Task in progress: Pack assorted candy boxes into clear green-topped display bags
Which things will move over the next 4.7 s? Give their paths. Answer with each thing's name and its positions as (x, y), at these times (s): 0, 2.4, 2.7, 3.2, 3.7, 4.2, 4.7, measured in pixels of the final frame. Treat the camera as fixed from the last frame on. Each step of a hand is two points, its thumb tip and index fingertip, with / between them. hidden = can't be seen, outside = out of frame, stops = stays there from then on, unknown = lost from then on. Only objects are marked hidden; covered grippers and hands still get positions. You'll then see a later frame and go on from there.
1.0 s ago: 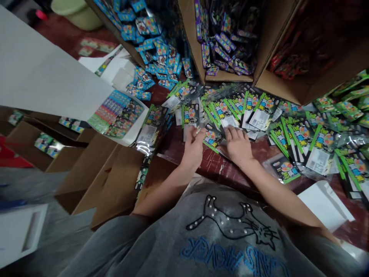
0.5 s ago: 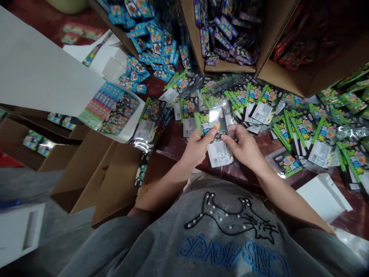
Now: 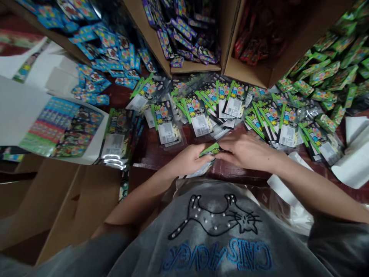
clear green-topped display bag: (205, 158) (196, 140) stops
blue candy box: hidden (153, 78) (187, 99) (238, 156) (239, 147) (236, 151) (239, 148)
purple candy box: hidden (175, 72) (236, 93) (248, 150) (251, 149) (242, 153) (239, 151)
left hand: (213, 160)/(214, 156) (145, 74)/(142, 70) (183, 108)/(184, 96) (230, 156)/(242, 153) (240, 158)/(236, 137) (232, 165)/(238, 140) (256, 53)/(254, 45)
right hand: (217, 156)/(219, 155) (177, 75)/(173, 69) (228, 97)/(225, 83) (252, 164)/(251, 138) (252, 159)/(253, 136) (245, 163)/(242, 139) (293, 68)/(309, 57)

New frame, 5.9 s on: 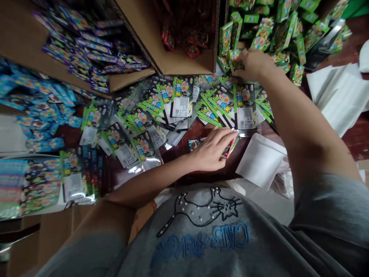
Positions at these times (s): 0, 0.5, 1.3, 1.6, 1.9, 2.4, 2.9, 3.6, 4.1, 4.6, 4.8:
clear green-topped display bag: (145, 150) (145, 150) (145, 163) (147, 181) (148, 184) (153, 180) (158, 176) (161, 172) (165, 171) (165, 174) (166, 171)
blue candy box: (195, 145) (195, 145) (195, 145) (180, 158) (177, 157) (177, 173) (182, 167) hidden hidden hidden hidden
purple candy box: (204, 151) (204, 151) (204, 151) (204, 151) (204, 151) (204, 151) (200, 152) (195, 161) (194, 158) hidden hidden
red candy box: (226, 150) hidden hidden hidden hidden (201, 150) (199, 157) (197, 166) (196, 161) (192, 167) (194, 152)
green candy box: (235, 62) (225, 59) (206, 124) (197, 155) stops
left hand: (221, 155)/(237, 136) (217, 147)/(226, 151) (154, 172)/(174, 169) (171, 191)/(164, 160) (169, 188)/(158, 165) (175, 183)/(167, 161) (177, 182)/(169, 157) (180, 177)/(170, 154) (181, 178)/(174, 154) (183, 181)/(177, 155) (184, 178)/(176, 153)
right hand: (231, 77)/(240, 62) (228, 68)/(229, 58) (210, 170)/(197, 144) (190, 171)/(180, 145) (181, 167)/(176, 142) (185, 184)/(177, 165) (201, 169)/(193, 145) (190, 172)/(185, 154) (203, 171)/(192, 150) (198, 174)/(187, 157) (197, 164)/(189, 145)

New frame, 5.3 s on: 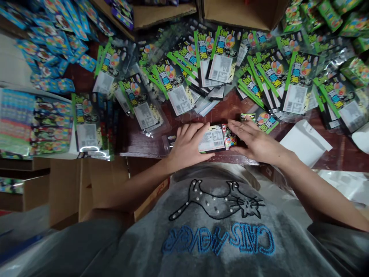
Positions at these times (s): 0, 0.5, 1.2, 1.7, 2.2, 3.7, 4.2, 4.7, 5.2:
clear green-topped display bag: (201, 139) (202, 138) (214, 135) (246, 140) (246, 139) (273, 155) (287, 151) (266, 150) (235, 134)
green candy box: (249, 120) (249, 128) (248, 132) hidden hidden hidden hidden hidden hidden
left hand: (211, 153)/(211, 124) (209, 152)/(210, 125) (222, 145)/(220, 117) (242, 120)/(243, 116) (238, 122)/(238, 116) (293, 140)/(291, 142) (282, 133)/(284, 130) (265, 132)/(256, 119) (218, 141)/(213, 126)
right hand: (232, 149)/(226, 124) (240, 147)/(242, 110) (245, 144)/(233, 113) (255, 119)/(249, 105) (257, 129)/(257, 123) (328, 121)/(317, 124) (293, 138)/(301, 108) (279, 135)/(315, 97) (254, 127)/(286, 93)

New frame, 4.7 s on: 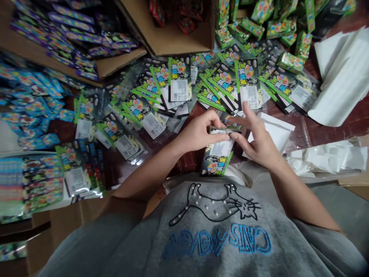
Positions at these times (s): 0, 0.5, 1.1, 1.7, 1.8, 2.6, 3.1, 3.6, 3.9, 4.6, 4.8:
clear green-topped display bag: (218, 154) (204, 145) (206, 154) (207, 157) (208, 158) (209, 158) (118, 144) (117, 150) (117, 154) stops
white sticker sheet: (272, 135) (272, 135) (272, 135) (272, 135) (272, 135) (272, 135) (272, 135) (251, 135) (252, 118) (253, 147) (256, 146)
left hand: (224, 136)/(215, 126) (188, 154)/(182, 142) (187, 140)/(183, 132) (191, 140)/(191, 139) (191, 140)/(192, 140) (193, 147)/(193, 147) (72, 152)/(49, 135) (107, 130)/(91, 109) (259, 145)/(272, 109) (242, 122)/(229, 134) (245, 123)/(242, 121)
right hand: (236, 136)/(246, 100) (210, 136)/(226, 102) (207, 140)/(218, 107) (201, 140)/(209, 106) (202, 140)/(210, 105) (203, 149)/(199, 141) unknown

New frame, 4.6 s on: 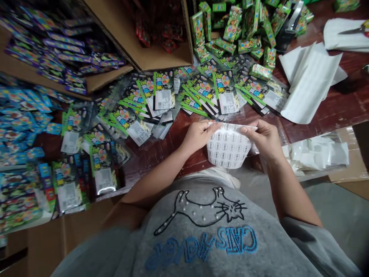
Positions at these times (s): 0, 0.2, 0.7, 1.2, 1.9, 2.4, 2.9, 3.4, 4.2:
white sticker sheet: (229, 146) (234, 146) (241, 142) (248, 140) stops
clear green-topped display bag: (133, 125) (133, 125) (133, 125) (130, 128) (154, 153) (167, 159) (173, 134) (153, 137) (142, 152)
left hand: (221, 125)/(211, 137) (226, 125)/(224, 125) (231, 121)/(231, 124) (127, 127)/(125, 125) (147, 146)/(151, 146) (162, 168)/(166, 156) (162, 138)/(167, 142) (144, 143)/(144, 142) (43, 110)/(50, 107)

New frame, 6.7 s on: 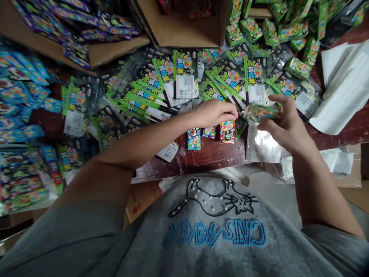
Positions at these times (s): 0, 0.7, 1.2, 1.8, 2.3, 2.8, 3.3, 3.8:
clear green-topped display bag: (163, 149) (163, 149) (153, 144) (168, 160) (170, 157) (174, 156) (177, 156) (180, 150)
blue candy box: (194, 139) (194, 139) (194, 139) (189, 137) (191, 150) (195, 150) hidden hidden
purple candy box: (209, 132) (209, 132) (209, 132) hidden hidden (208, 148) (201, 152) (203, 146)
red candy box: (227, 130) (228, 125) (223, 128) (217, 132) (217, 132) (217, 132) (217, 132) hidden
green candy box: (262, 112) (245, 128) (235, 133) stops
left hand: (234, 118)/(236, 120) (222, 135)/(222, 129) (154, 158)/(166, 136) (175, 172)/(164, 146) (176, 167)/(172, 143) (179, 168)/(178, 143) (183, 166)/(183, 143) (186, 162)/(182, 137)
right hand: (257, 122)/(263, 102) (244, 133)/(256, 114) (200, 153)/(209, 112) (190, 151)/(187, 122) (195, 165)/(184, 142) (208, 166)/(197, 133) (202, 161)/(191, 144) (203, 161)/(197, 135)

